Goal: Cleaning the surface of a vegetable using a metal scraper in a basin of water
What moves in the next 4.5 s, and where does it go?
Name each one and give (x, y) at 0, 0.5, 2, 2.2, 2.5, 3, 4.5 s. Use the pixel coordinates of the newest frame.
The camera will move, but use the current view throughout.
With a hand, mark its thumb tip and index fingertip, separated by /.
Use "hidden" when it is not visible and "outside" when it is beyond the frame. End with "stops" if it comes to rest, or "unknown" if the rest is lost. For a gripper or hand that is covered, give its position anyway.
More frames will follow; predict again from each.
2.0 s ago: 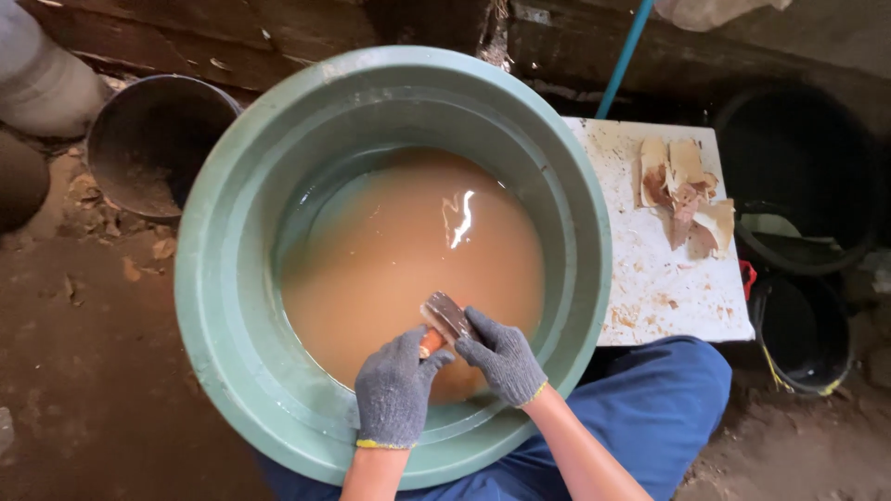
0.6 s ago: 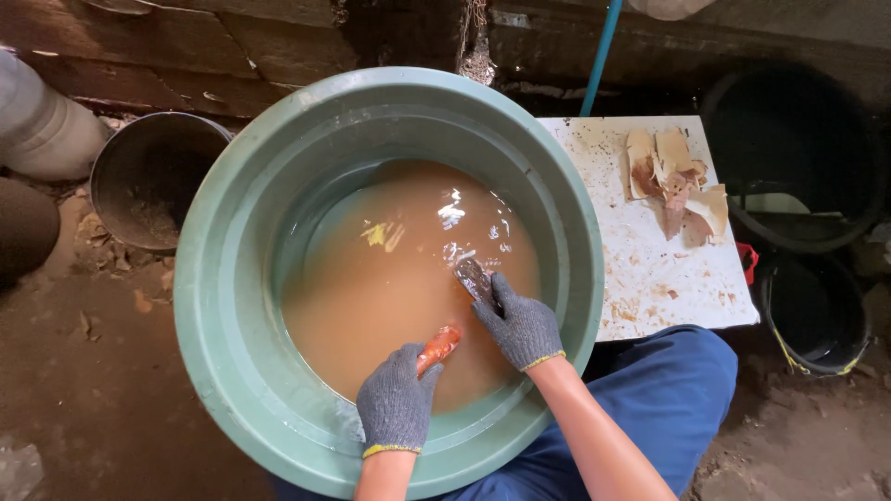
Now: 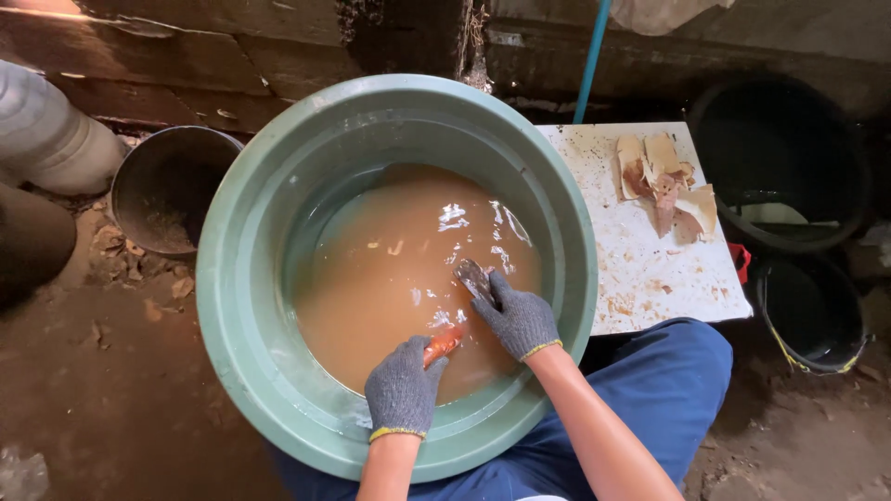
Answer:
orange carrot: (441, 345) (444, 353) (442, 380) (439, 382) (440, 388) (439, 385) (434, 383)
dark brush-like scraper: (476, 283) (477, 289) (473, 363) (466, 368) (465, 373) (461, 375) (461, 365)
left hand: (441, 364)/(429, 350) (448, 367)/(431, 358) (437, 376)/(417, 373) (431, 376)/(413, 375) (427, 379)/(412, 383) (432, 383)/(412, 379) (426, 375)/(409, 369)
right hand: (480, 305)/(497, 276) (483, 312)/(498, 297) (476, 385)/(483, 379) (475, 389)/(480, 380) (478, 398)/(479, 380) (471, 398)/(472, 387) (466, 408)/(477, 366)

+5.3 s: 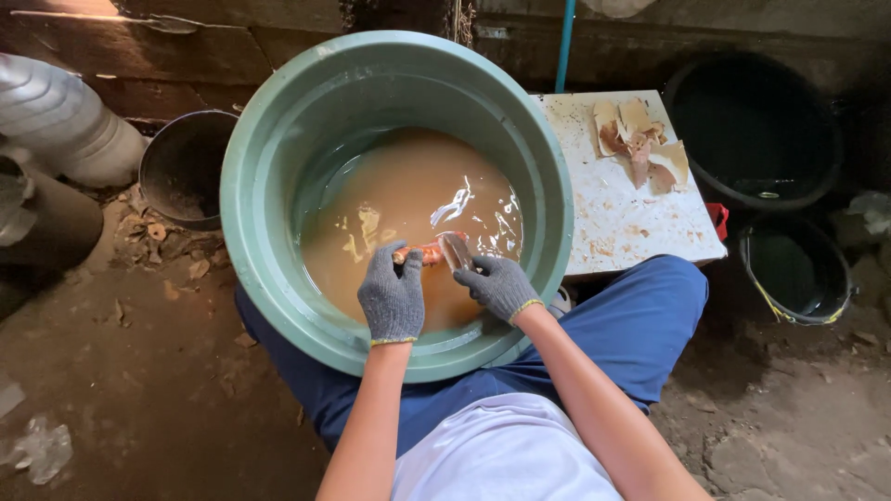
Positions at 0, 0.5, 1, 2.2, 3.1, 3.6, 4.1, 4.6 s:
left hand: (421, 249)/(405, 245) (417, 250)/(402, 245) (407, 247)/(394, 242) (415, 252)/(402, 241) (414, 259)/(408, 240) (419, 259)/(409, 244) (423, 259)/(412, 246) (432, 259)/(431, 251)
right hand: (460, 277)/(467, 279) (449, 293)/(460, 271) (455, 281)/(465, 262) (449, 282)/(472, 286) (448, 275)/(467, 271) (444, 285)/(464, 273) (441, 268)/(463, 250) (444, 268)/(458, 252)

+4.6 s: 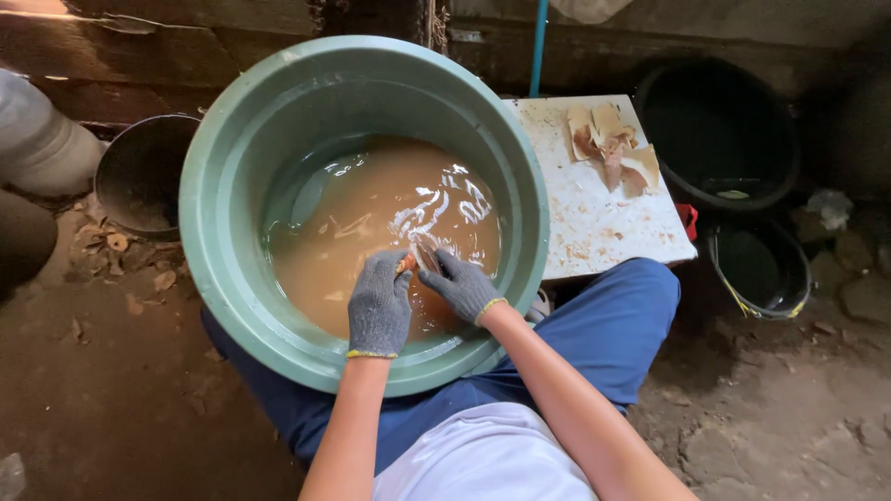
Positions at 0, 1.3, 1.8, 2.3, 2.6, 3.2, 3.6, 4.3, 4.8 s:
left hand: (410, 267)/(409, 258) (423, 273)/(415, 255) stops
right hand: (422, 275)/(436, 258) (428, 268)/(436, 244) stops

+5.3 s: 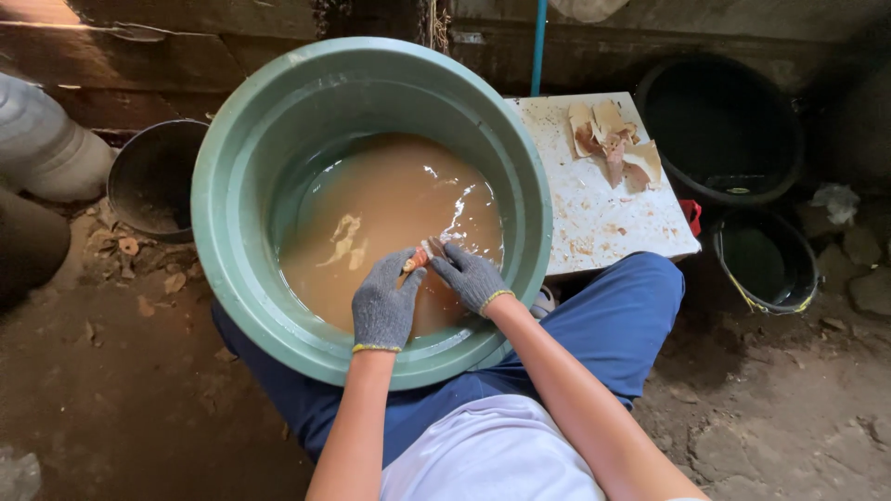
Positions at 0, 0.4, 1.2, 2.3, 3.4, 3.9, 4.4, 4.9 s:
left hand: (426, 272)/(415, 253) (427, 272)/(415, 254) (429, 275)/(412, 258) (434, 273)/(402, 276) (416, 267)/(407, 248) (418, 268)/(413, 250) (433, 275)/(409, 273) (419, 270)/(403, 258)
right hand: (436, 262)/(442, 250) (433, 264)/(438, 244) (430, 267)/(437, 245) (438, 276)/(426, 247) (426, 257)/(421, 240) (437, 256)/(439, 241) (431, 259)/(428, 241) (432, 264)/(434, 246)

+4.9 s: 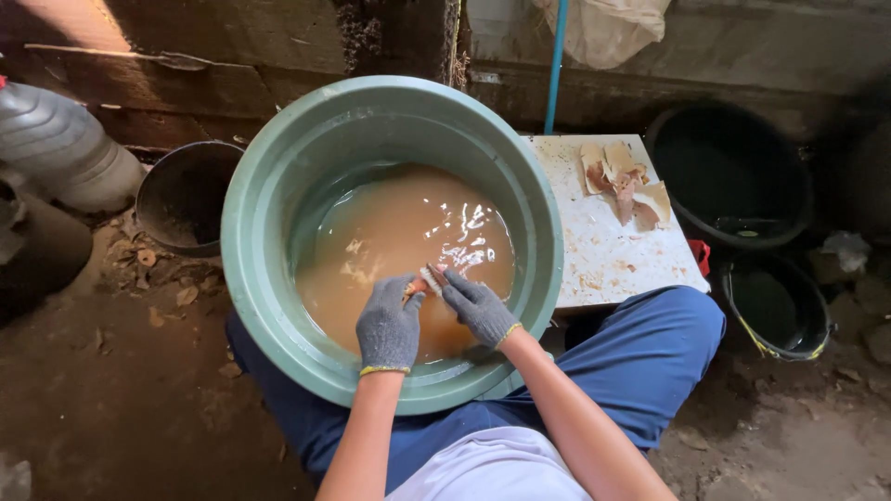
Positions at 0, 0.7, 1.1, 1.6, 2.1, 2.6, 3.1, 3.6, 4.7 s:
orange carrot: (416, 285) (418, 288) (417, 285) (417, 290) (419, 292) (411, 287) (413, 303) (415, 315) (422, 313)
dark brush-like scraper: (434, 278) (436, 276) (438, 279) (435, 283) (434, 281) (436, 281) (444, 284) (431, 296) (443, 297)
left hand: (429, 297)/(415, 285) (435, 296)/(415, 292) (431, 295)/(415, 287) (437, 298)/(419, 292) (438, 298)/(421, 294) (426, 294)/(399, 295) (409, 317)/(393, 317) (406, 321)/(400, 330) (402, 309)/(397, 323)
right hand: (442, 292)/(444, 274) (438, 291)/(438, 271) (442, 296)/(447, 278) (434, 294)/(433, 273) (440, 294)/(441, 275) (436, 298)/(442, 277) (446, 306)/(455, 287) (431, 319)/(439, 298) (441, 312)/(453, 301)

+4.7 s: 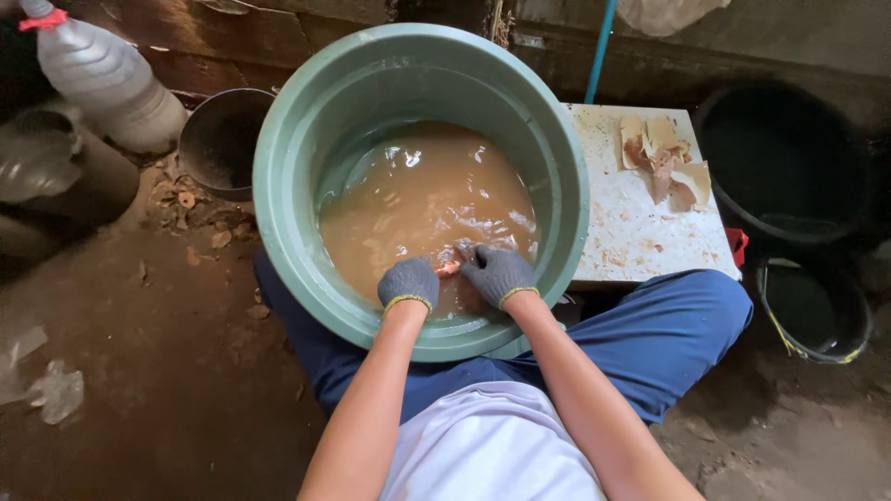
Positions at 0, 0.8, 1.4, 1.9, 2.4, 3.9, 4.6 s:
dark brush-like scraper: (466, 253) (441, 267) (466, 256) (466, 260) (467, 259) (454, 257) (453, 257)
left hand: (425, 262)/(420, 276) (418, 258)/(416, 278) (420, 255)/(413, 274) (446, 263)/(414, 268) (446, 265)/(417, 268) (425, 274)/(419, 256) (431, 263)/(422, 264)
right hand: (463, 268)/(476, 259) (445, 286)/(452, 261) (460, 269)/(474, 259) (464, 269)/(478, 267) (461, 271)/(481, 270) (456, 276)/(461, 254) (463, 274)/(464, 256)

